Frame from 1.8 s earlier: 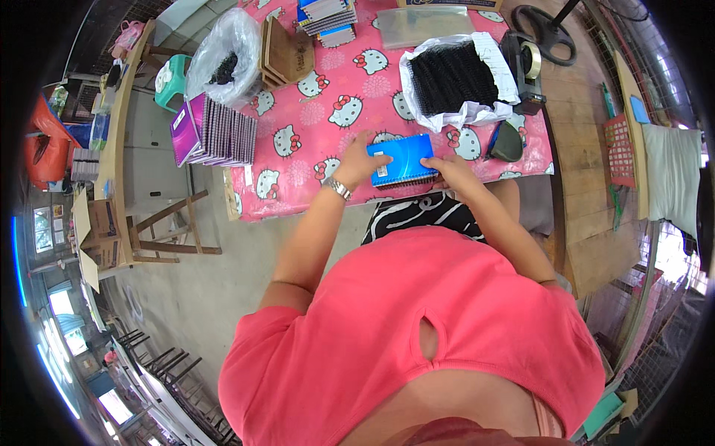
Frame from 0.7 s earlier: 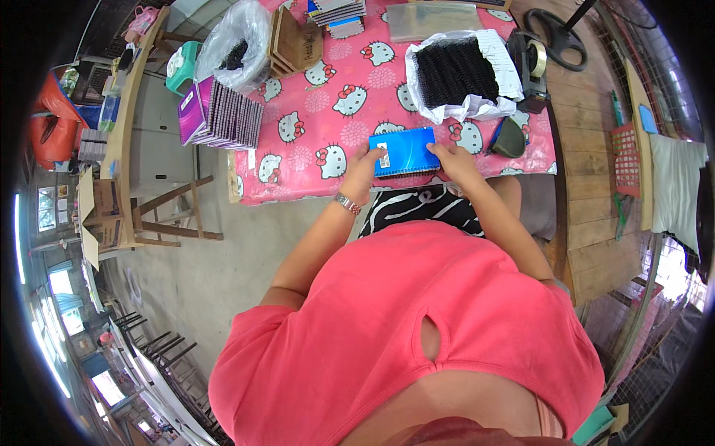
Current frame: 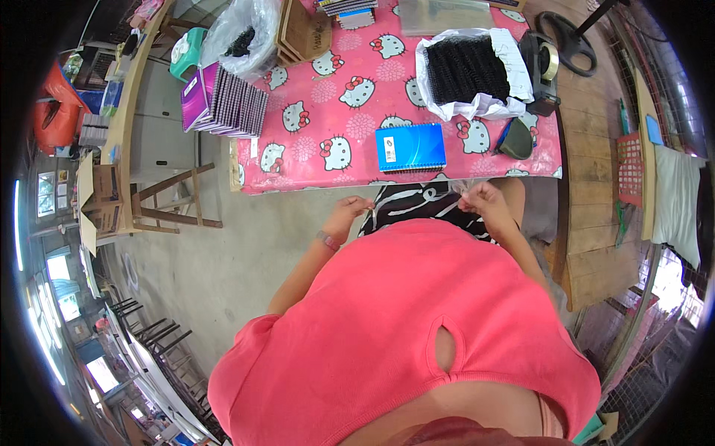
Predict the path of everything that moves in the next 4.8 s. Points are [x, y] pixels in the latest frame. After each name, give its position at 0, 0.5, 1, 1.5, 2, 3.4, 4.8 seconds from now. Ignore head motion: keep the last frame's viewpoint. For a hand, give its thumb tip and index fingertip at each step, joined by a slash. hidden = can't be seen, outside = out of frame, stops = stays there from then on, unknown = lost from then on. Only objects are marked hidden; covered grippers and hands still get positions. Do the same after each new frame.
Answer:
clear plastic wrapping sheet: [411, 183] [416, 156] [413, 146] [413, 145] [412, 171] [417, 143] [404, 126]
left hand: [366, 202]/[370, 202] [422, 205]/[426, 179] [423, 196]/[425, 162] [421, 180]/[424, 148] [370, 145]/[362, 138] [430, 202]/[432, 168] [407, 149]/[413, 141]
right hand: [466, 193]/[468, 195] [483, 149]/[467, 147] [409, 126]/[408, 117] [410, 125]/[411, 125] [455, 141]/[450, 142] [488, 147]/[473, 142] [418, 118]/[415, 113]

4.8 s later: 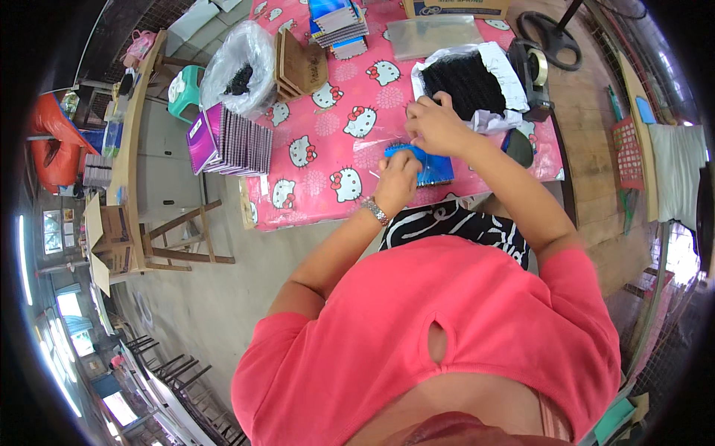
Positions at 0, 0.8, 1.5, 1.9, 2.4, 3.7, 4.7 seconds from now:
stack of small spiral notebooks with blue and purple covers: [419, 165] [415, 164] [408, 162] [393, 165] [398, 165] [386, 167] [391, 170]
clear plastic wrapping sheet: [409, 151] [419, 157] [414, 160] [397, 164] [402, 164] [391, 164] [394, 168]
left hand: [414, 173]/[419, 165] [411, 170]/[410, 146] [401, 170]/[401, 155] [386, 175]/[383, 161] [387, 172]/[385, 167] [398, 190]/[388, 172] [371, 180]/[363, 173]
right hand: [421, 142]/[418, 137] [428, 145]/[420, 139] [444, 167]/[436, 155] [432, 141]/[426, 122] [400, 226]/[396, 187] [491, 119]/[489, 119] [415, 190]/[424, 189]

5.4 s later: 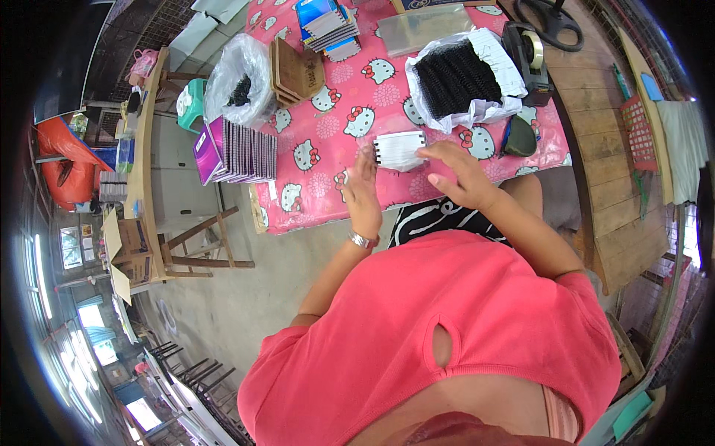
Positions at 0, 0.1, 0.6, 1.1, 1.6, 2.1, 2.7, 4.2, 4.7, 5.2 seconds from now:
left hand: [348, 168]/[369, 150] [351, 177]/[368, 154] [421, 181]/[396, 154] [436, 187]/[421, 147] [434, 187]/[419, 150] [399, 171]/[399, 155] [394, 170]/[394, 148] [395, 149]/[394, 133] [369, 150]/[366, 143] [395, 174]/[372, 149]
right hand: [433, 176]/[424, 152] [426, 180]/[417, 156] [503, 88]/[509, 76] [543, 97]/[539, 97] [399, 144]/[414, 132] [403, 123]/[400, 112] [402, 163]/[390, 125] [393, 139]/[407, 123] [395, 136]/[401, 120] [419, 181]/[412, 137]

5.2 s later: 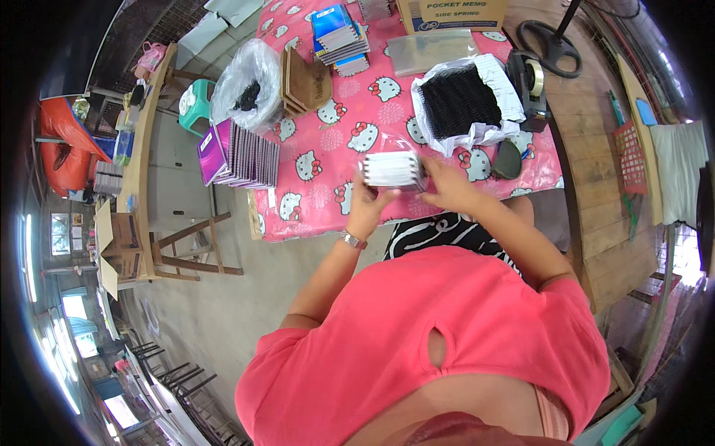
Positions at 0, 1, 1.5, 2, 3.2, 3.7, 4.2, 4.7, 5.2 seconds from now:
stack of small spiral notebooks with blue and purple covers: [392, 171] [413, 170] [408, 172] [410, 173] [408, 173] [409, 170] [409, 169] [412, 173] [415, 175]
clear plastic wrapping sheet: [392, 167] [413, 169] [408, 169] [410, 172] [408, 173] [409, 170] [409, 169] [412, 173] [415, 175]
left hand: [396, 189]/[376, 164] [406, 188]/[405, 171] [444, 218]/[437, 175] [441, 209]/[431, 173] [401, 195]/[404, 168] [401, 178]/[398, 170] [399, 175]/[402, 154] [404, 174]/[412, 159] [407, 175]/[417, 154]
right hand: [419, 198]/[415, 155] [419, 205]/[411, 189] [541, 108]/[541, 109] [525, 125]/[525, 126] [412, 199]/[403, 168] [439, 136]/[440, 116] [541, 116]/[539, 118] [496, 127]/[497, 130] [414, 171]/[426, 151]

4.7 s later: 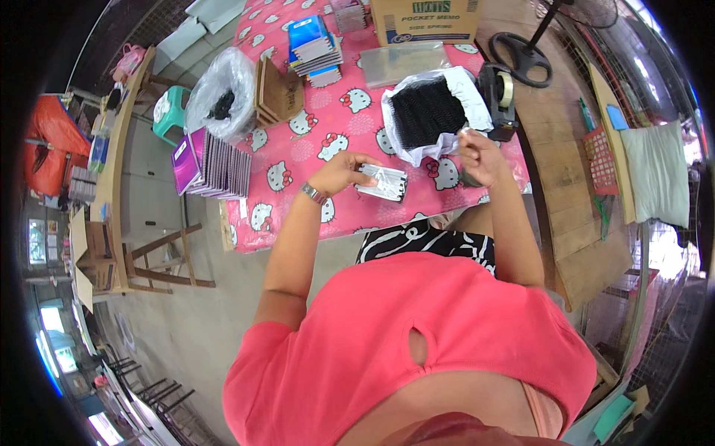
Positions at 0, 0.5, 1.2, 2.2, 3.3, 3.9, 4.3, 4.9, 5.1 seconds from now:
stack of small spiral notebooks with blue and purple covers: [381, 182] [384, 184] [384, 184] [384, 183] [384, 184] [387, 186] [382, 180] outside outside
clear plastic wrapping sheet: [381, 182] [384, 184] [384, 184] [384, 183] [384, 184] [387, 186] [382, 180] outside outside
left hand: [373, 183]/[381, 168] [376, 184]/[386, 164] [378, 186]/[382, 158] [375, 185]/[378, 161] [376, 187]/[380, 159] [378, 194]/[381, 153] [380, 174]/[370, 156] [354, 139]/[335, 130] [357, 141]/[338, 131]
right hand: [464, 136]/[465, 139] [383, 180]/[395, 160] [383, 165]/[392, 170] [502, 94]/[512, 101] [389, 162]/[401, 159] [384, 170]/[395, 174] [406, 190]/[403, 168] outside outside

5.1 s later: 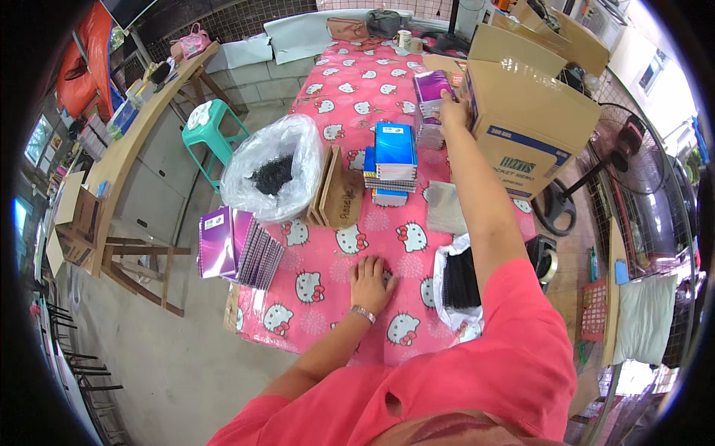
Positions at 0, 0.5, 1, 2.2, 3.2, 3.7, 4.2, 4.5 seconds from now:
stack of small spiral notebooks with blue and purple covers: [435, 93] [432, 101] [429, 107] stops
clear plastic wrapping sheet: [435, 93] [432, 101] [429, 107] stops
clear plastic wrapping sheet: hidden hidden [456, 207] [489, 188] [403, 314] [397, 329] [405, 334] [392, 332]
left hand: [397, 276]/[380, 258] [394, 281]/[377, 262] [393, 278]/[377, 260] [454, 205]/[450, 180] [417, 305]/[415, 287] [410, 335]/[408, 298] [432, 357]/[436, 321] [418, 355]/[417, 319]
right hand: [441, 90]/[452, 94] [443, 100]/[445, 106] [467, 205]/[472, 196] [496, 159]/[498, 160] [391, 358]/[387, 349] [455, 306]/[457, 298] [445, 308]/[453, 299] [434, 226]/[435, 223]

